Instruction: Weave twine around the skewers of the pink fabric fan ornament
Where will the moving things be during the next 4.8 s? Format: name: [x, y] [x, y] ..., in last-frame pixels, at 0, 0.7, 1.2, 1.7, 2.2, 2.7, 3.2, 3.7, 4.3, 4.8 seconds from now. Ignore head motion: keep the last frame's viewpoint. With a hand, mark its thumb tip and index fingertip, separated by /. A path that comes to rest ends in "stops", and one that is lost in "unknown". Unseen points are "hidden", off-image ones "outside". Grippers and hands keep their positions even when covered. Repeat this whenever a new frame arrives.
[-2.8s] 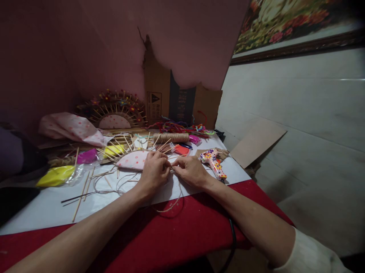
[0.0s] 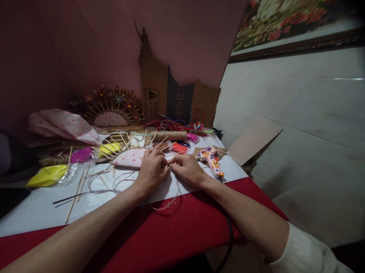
right hand: [172, 165]/[167, 167] [172, 163]/[168, 166] [172, 166]/[169, 168] [171, 165]/[168, 166] [172, 164]/[169, 166] [172, 166]/[170, 166] [172, 167]/[171, 164] [172, 166]/[171, 165] [176, 166]/[176, 166] [176, 166]/[176, 166]

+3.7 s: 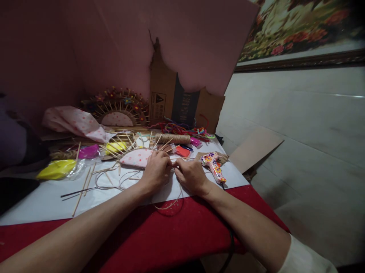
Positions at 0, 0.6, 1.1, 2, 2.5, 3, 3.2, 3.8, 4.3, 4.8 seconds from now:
right hand: [176, 168]/[175, 167] [180, 168]/[179, 169] [180, 168]/[180, 168] [179, 165]/[179, 164] [179, 164]/[181, 164] [180, 163]/[181, 165] stops

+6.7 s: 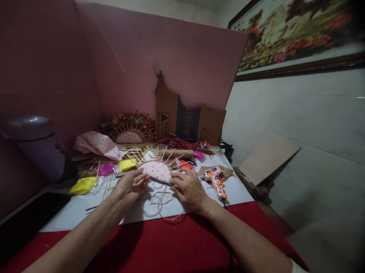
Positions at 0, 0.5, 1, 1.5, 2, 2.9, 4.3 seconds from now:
pink fabric fan ornament with skewers: [155, 168] [156, 166] [145, 151] [148, 155] [152, 157] [151, 157] [144, 168]
strand of jute twine: [171, 214] [173, 215] [182, 202] [181, 193] [187, 192] [187, 192] [181, 196]
left hand: [145, 172]/[142, 170] [148, 163]/[145, 162] [142, 156]/[141, 152] [143, 163]/[140, 156] [147, 166]/[146, 158] [146, 166]/[145, 159] [160, 172]/[161, 170]
right hand: [172, 189]/[169, 183] [173, 189]/[169, 183] [180, 181]/[176, 182] [185, 171]/[189, 175] [186, 168]/[187, 169] [187, 166]/[188, 165] [185, 165]/[183, 168]

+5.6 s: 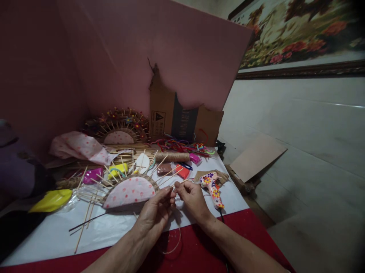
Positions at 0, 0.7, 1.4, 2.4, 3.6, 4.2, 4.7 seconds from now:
left hand: [169, 189]/[171, 188] [168, 191]/[171, 189] [158, 183]/[171, 189] [167, 188]/[170, 190] [169, 190]/[171, 191] [166, 189]/[171, 191] [165, 187]/[171, 190]
right hand: [176, 182]/[176, 194] [175, 187]/[176, 197] [175, 190]/[172, 192] [177, 193]/[172, 194] [176, 192]/[172, 193] [176, 194]/[171, 193] [175, 195]/[171, 193]

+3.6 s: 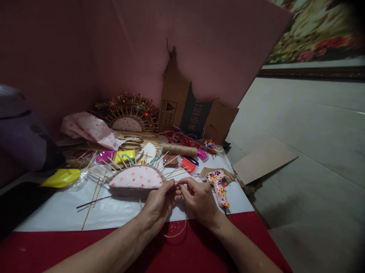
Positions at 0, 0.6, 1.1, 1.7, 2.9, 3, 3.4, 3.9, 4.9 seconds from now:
pink fabric fan ornament with skewers: [136, 175] [136, 176] [137, 175] [136, 175] [136, 175] [136, 175] [136, 175] [133, 174] [128, 172]
strand of jute twine: [186, 218] [186, 218] [186, 218] [186, 217] [186, 217] [186, 217] [186, 217] [185, 201] [184, 205]
floral hot glue gun: [217, 184] [217, 184] [217, 184] [217, 184] [217, 184] [217, 184] [217, 184] [221, 181] [228, 177]
left hand: [175, 182]/[178, 183] [172, 180]/[178, 183] [172, 178]/[178, 182] [172, 177]/[178, 182] [174, 178]/[179, 183] [173, 178]/[179, 183] [173, 179]/[178, 183] [168, 176]/[175, 180] [157, 172]/[164, 176]
right hand: [183, 185]/[178, 185] [183, 187]/[178, 185] [181, 187]/[177, 185] [181, 186]/[177, 184] [184, 186]/[180, 186] [183, 187]/[180, 186] [183, 186]/[179, 186] [209, 176]/[209, 186] [228, 185]/[231, 174]

